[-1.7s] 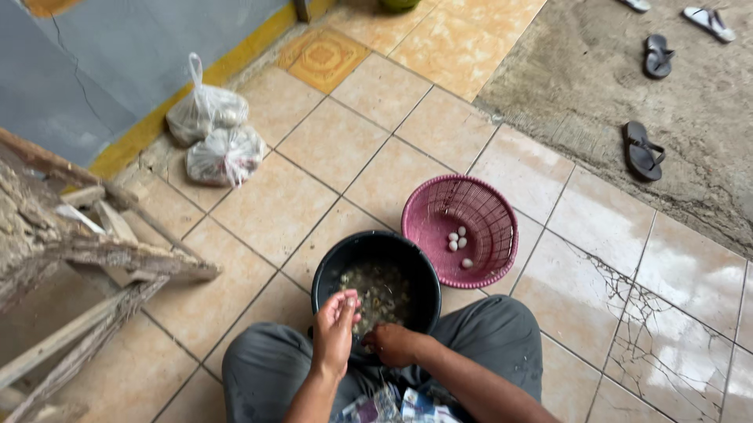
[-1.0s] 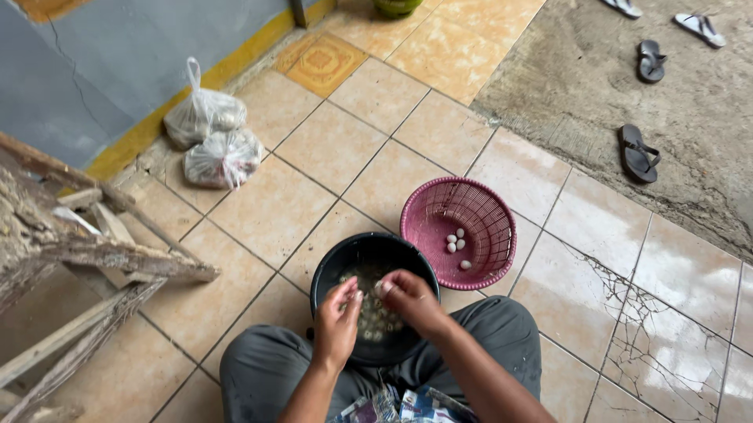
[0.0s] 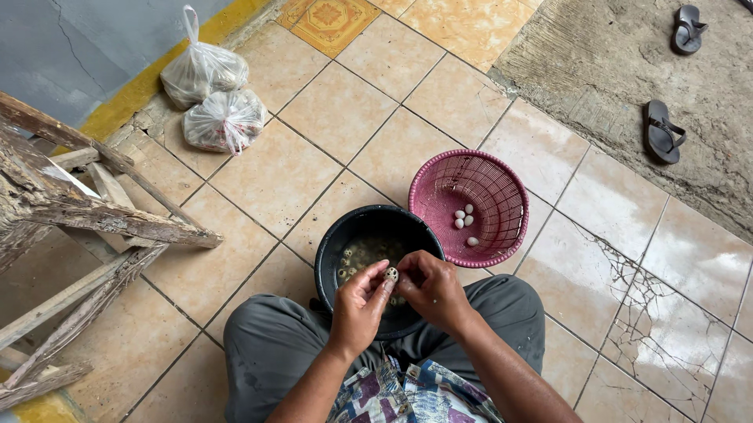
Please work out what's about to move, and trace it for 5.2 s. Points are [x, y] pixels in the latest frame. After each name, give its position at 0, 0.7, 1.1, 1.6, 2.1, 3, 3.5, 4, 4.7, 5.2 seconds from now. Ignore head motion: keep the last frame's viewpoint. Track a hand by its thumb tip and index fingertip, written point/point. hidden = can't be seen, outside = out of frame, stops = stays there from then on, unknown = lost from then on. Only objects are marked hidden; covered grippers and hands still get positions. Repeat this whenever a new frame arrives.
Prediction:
left hand: [390, 281]/[390, 263] [373, 279]/[383, 267] [383, 283]/[387, 271] [380, 282]/[385, 269] [390, 290]/[394, 276] [389, 290]/[393, 275] [385, 287]/[394, 274] [372, 282]/[382, 271] [391, 292]/[389, 276] [390, 292]/[389, 275]
right hand: [400, 278]/[403, 269] [397, 278]/[396, 267] [396, 284]/[393, 272] [399, 279]/[399, 270] [399, 287]/[402, 276] [399, 287]/[399, 274] [403, 283]/[405, 279] [415, 269]/[408, 261] [400, 280]/[395, 270] [398, 279]/[395, 269]

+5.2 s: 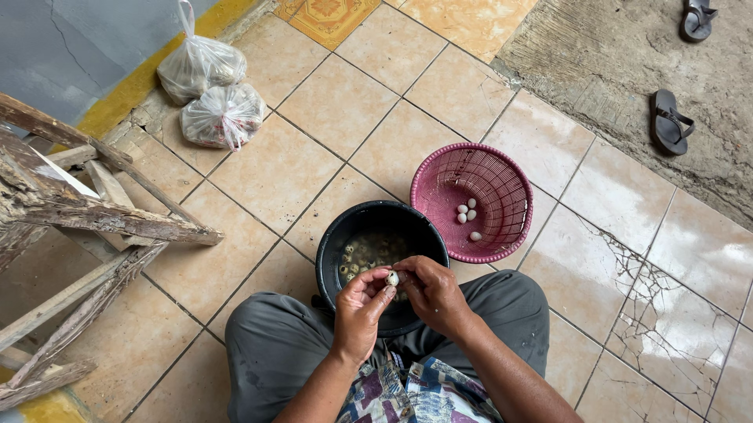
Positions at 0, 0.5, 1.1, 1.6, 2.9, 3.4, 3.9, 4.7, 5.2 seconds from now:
left hand: [392, 289]/[391, 272] [384, 283]/[390, 267] [387, 283]/[387, 268] [393, 285]/[388, 273] [382, 282]/[388, 275] [379, 280]/[383, 274] [384, 279]/[386, 269] [395, 291]/[393, 264] [399, 293]/[394, 265]
right hand: [400, 276]/[397, 266] [409, 271]/[406, 261] [397, 268]/[391, 264] [400, 274]/[395, 265] [400, 277]/[397, 268] [393, 285]/[388, 282] [399, 278]/[399, 268] [394, 284]/[392, 277] [398, 277]/[397, 270]

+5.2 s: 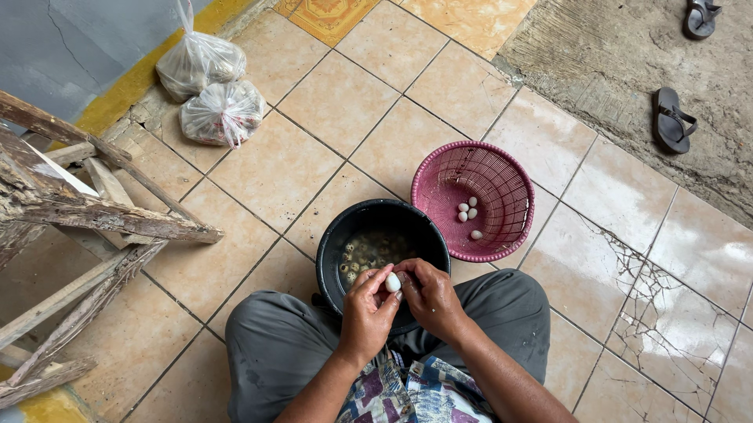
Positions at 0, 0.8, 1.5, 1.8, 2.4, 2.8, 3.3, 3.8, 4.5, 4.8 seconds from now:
left hand: [399, 292]/[394, 264] [373, 279]/[376, 265] [381, 281]/[383, 268] [386, 281]/[389, 264] [386, 286]/[383, 266] [395, 293]/[389, 266] [384, 288]/[391, 265] [385, 292]/[383, 265] [390, 290]/[386, 267] [381, 285]/[385, 263]
right hand: [399, 276]/[398, 269] [410, 268]/[405, 263] [401, 277]/[399, 266] [401, 274]/[400, 268] [406, 271]/[402, 261] [399, 279]/[395, 269] [415, 268]/[407, 258] [392, 283]/[390, 277] [400, 285]/[391, 272] [407, 270]/[403, 260]

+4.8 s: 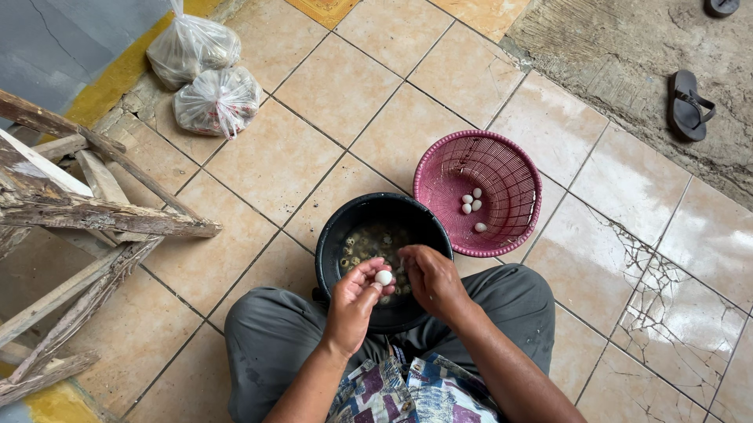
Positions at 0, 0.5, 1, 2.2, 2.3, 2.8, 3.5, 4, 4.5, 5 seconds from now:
small quail egg: [384, 277] hidden hidden [458, 211] stops
left hand: [382, 282]/[385, 259] [377, 267]/[368, 245] [367, 273]/[367, 267] [373, 267]/[365, 251] [373, 272]/[371, 261] [359, 258]/[355, 249] [362, 250]/[355, 243] [361, 254]/[355, 247] [358, 255]/[351, 247] [361, 257]/[361, 242]
right hand: [408, 266]/[404, 256] [387, 262]/[384, 252] [376, 257]/[375, 249] [373, 285]/[369, 275] [374, 317]/[374, 315] [360, 273]/[364, 267] [355, 298]/[357, 288] [353, 299]/[353, 289] [352, 302]/[349, 292] [375, 272]/[370, 261]

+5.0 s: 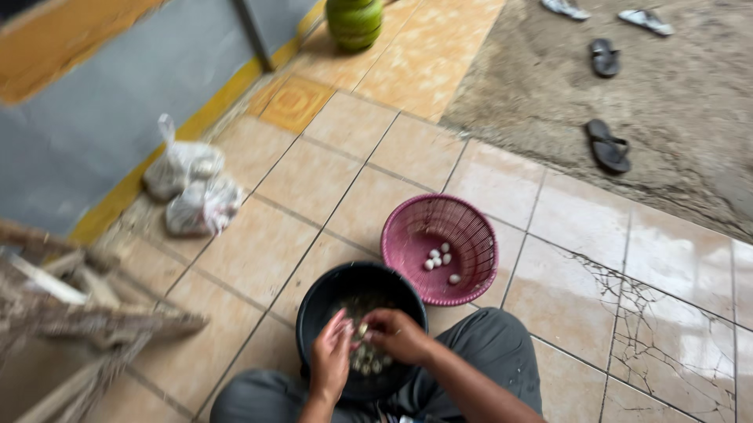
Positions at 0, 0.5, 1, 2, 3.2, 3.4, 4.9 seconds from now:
left hand: [347, 323]/[345, 309] [369, 337]/[365, 319] [370, 340]/[368, 324] [373, 344]/[372, 325] [374, 345]/[375, 329] [363, 343]/[366, 325] [371, 346]/[373, 334]
right hand: [361, 335]/[355, 326] [379, 333]/[375, 323] [375, 335]/[376, 325] [377, 335]/[373, 325] [382, 338]/[380, 328] [387, 330]/[385, 321] [378, 335]/[378, 323]

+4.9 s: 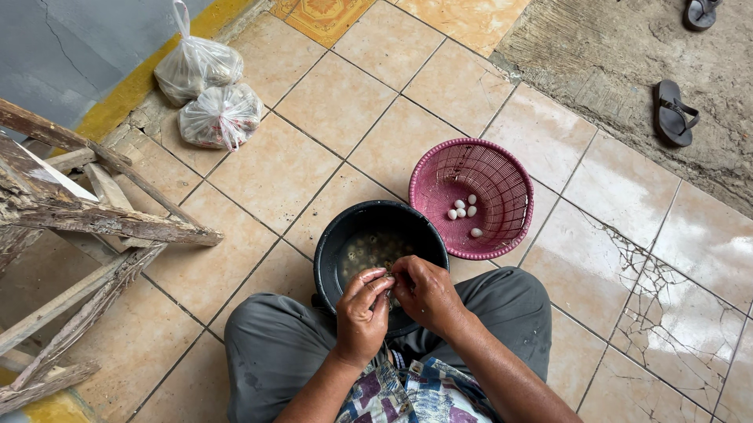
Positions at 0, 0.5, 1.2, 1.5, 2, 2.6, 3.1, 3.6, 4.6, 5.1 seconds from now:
left hand: [387, 288]/[390, 278] [387, 285]/[389, 269] [370, 280]/[379, 264] [377, 283]/[380, 265] [385, 288]/[384, 268] [377, 283]/[386, 267] [390, 290]/[392, 271] [382, 287]/[388, 268] [392, 293]/[395, 275] [382, 286]/[392, 275]
right hand: [395, 279]/[398, 268] [395, 283]/[400, 274] [405, 260]/[405, 254] [389, 279]/[387, 270] [396, 279]/[393, 271] [409, 269]/[406, 264] [398, 281]/[394, 271] [405, 272]/[400, 264] [402, 284]/[401, 273] [410, 271]/[404, 266]

